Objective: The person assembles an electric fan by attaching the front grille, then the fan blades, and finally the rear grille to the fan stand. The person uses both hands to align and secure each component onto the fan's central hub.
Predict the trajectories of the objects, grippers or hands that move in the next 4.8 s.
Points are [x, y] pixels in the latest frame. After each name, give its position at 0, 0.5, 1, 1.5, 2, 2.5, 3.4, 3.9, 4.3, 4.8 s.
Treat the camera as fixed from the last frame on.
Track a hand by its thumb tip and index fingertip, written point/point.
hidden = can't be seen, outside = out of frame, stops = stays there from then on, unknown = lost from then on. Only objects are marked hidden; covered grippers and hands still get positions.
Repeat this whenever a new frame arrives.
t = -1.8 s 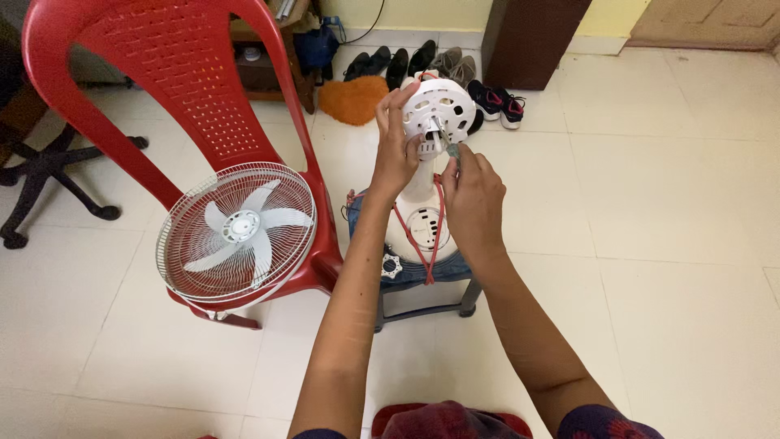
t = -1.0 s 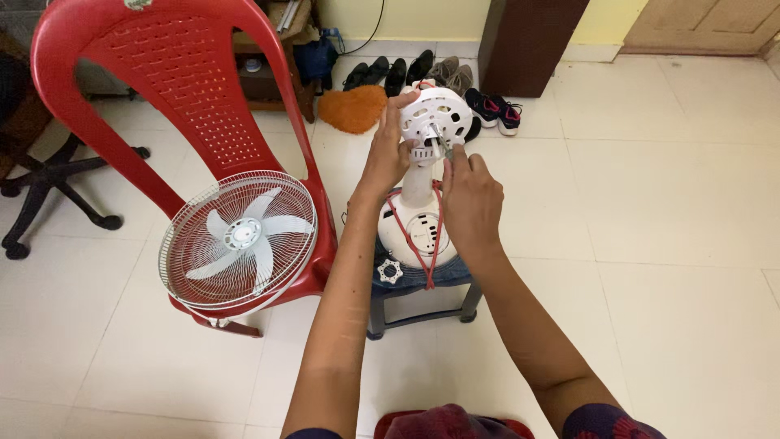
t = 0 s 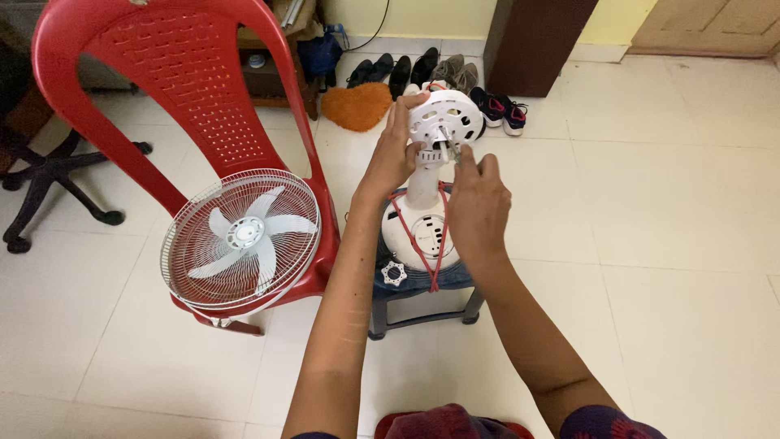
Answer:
green-handled screwdriver: [455, 150] [456, 156] [464, 154] [459, 152] [455, 154] [454, 151] [475, 177] [469, 172] stops
left hand: [417, 148]/[423, 97] [420, 144]/[422, 95] [421, 151]/[423, 94] [419, 153]/[424, 92] [431, 150]/[423, 94] [417, 153]/[425, 94] [417, 155]/[421, 93] [415, 155]/[421, 91] [405, 155]/[422, 95] [404, 158]/[423, 95]
right hand: [458, 168]/[464, 147] [462, 165]/[463, 160] [468, 171]/[469, 145] [462, 168]/[463, 144] [457, 172]/[461, 148] [455, 171]/[461, 152] [478, 188]/[479, 177] [472, 183]/[473, 172] [463, 181]/[471, 167] [470, 176]/[470, 168]

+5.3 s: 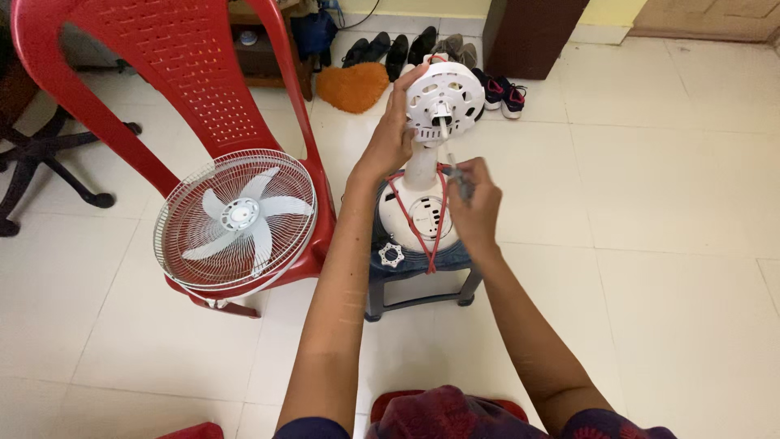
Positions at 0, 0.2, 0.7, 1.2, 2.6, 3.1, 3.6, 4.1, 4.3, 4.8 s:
green-handled screwdriver: [457, 174] [436, 161] [426, 148] [428, 155] [477, 80] [473, 85] [477, 82] [482, 206] [466, 228] [463, 228]
left hand: [404, 133]/[423, 67] [399, 136]/[420, 68] [402, 134]/[421, 68] [397, 138]/[420, 68] [426, 91]/[416, 74] [425, 108]/[413, 76] [429, 90]/[413, 79] [389, 125]/[384, 101] [385, 138]/[384, 139] [405, 125]/[388, 87]
right hand: [453, 176]/[457, 170] [434, 167]/[436, 159] [428, 155]/[429, 149] [424, 155]/[431, 167] [441, 92]/[470, 87] [438, 98]/[468, 93] [446, 72]/[473, 97] [482, 206]/[472, 217] [459, 222]/[460, 234] [474, 132]/[475, 115]

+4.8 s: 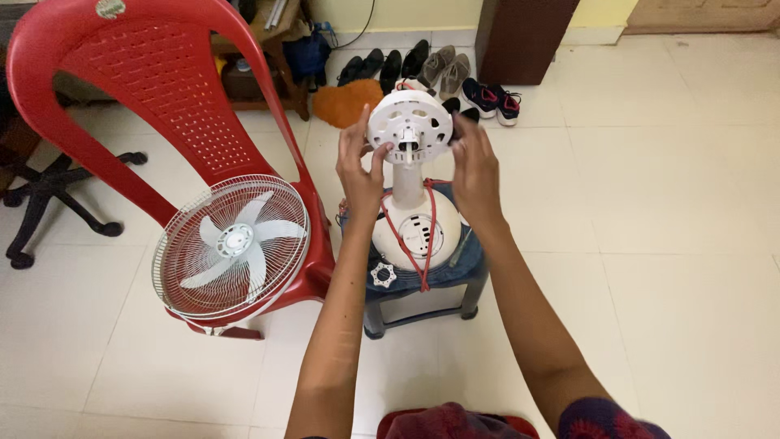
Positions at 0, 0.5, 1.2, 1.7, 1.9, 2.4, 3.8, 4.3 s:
left hand: [387, 147]/[366, 111] [384, 146]/[367, 111] [413, 202]/[389, 180] [412, 193]/[390, 180] [406, 200]/[386, 184] [398, 222]/[376, 196] [250, 290]/[227, 318] [236, 281]/[241, 276]
right hand: [458, 149]/[458, 132] [444, 126]/[443, 97] [419, 258]/[423, 210] [412, 258]/[423, 207] stops

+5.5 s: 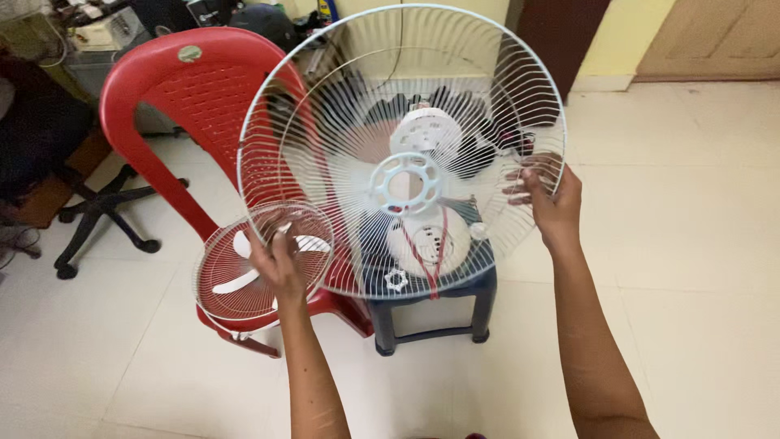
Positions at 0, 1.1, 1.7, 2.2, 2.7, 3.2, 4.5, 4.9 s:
wire fan grille with pale blue hub: [406, 184] [427, 139] stops
left hand: [280, 236]/[281, 219] [325, 176]/[317, 165] [327, 175]/[316, 162] [418, 176]/[405, 159] [434, 170]/[404, 139] [432, 167]/[406, 136] [433, 162]/[409, 137] [430, 162]/[413, 137]
right hand: [528, 172]/[528, 164] [524, 132]/[526, 128] [526, 126]/[527, 123] [528, 123]/[527, 124] [532, 116]/[527, 113] [533, 116]/[527, 116] [445, 132]/[441, 127] [442, 133]/[442, 128]

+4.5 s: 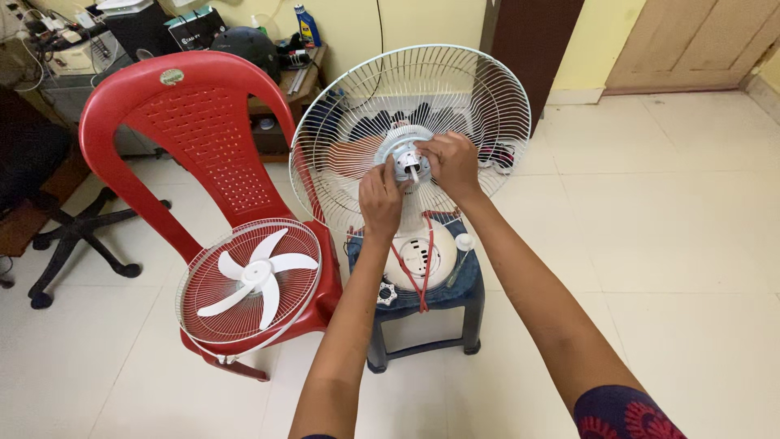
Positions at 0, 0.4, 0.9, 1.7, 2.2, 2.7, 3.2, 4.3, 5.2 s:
left hand: [412, 178]/[387, 156] [409, 179]/[391, 155] [395, 178]/[397, 145] [392, 176]/[397, 147] [393, 181]/[397, 148] [392, 176]/[398, 148] [392, 188]/[384, 168] [305, 173]/[310, 168] [308, 168]/[285, 167]

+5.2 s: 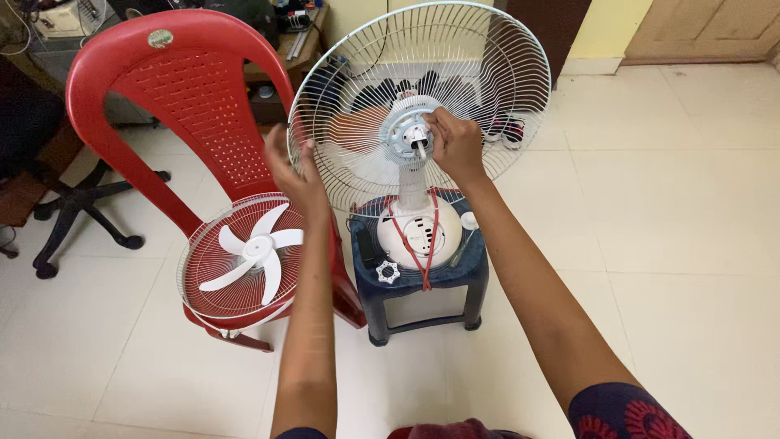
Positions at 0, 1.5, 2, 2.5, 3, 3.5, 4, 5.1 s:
white star-shaped lock nut: [388, 272] [388, 272] [388, 272] [388, 272] [387, 269] [438, 188] [417, 148] [415, 144]
left hand: [306, 141]/[281, 140] [412, 156]/[396, 134] [409, 157]/[395, 130] [408, 158]/[394, 131] [410, 157]/[397, 131] [411, 161]/[400, 134] [407, 156]/[399, 133] [406, 155]/[398, 134]
right hand: [432, 122]/[430, 122] [438, 138]/[435, 128] [436, 132]/[438, 121] [399, 235]/[399, 228] [390, 278]/[372, 272] [433, 202]/[448, 174] [417, 165]/[422, 135] [411, 158]/[432, 125]

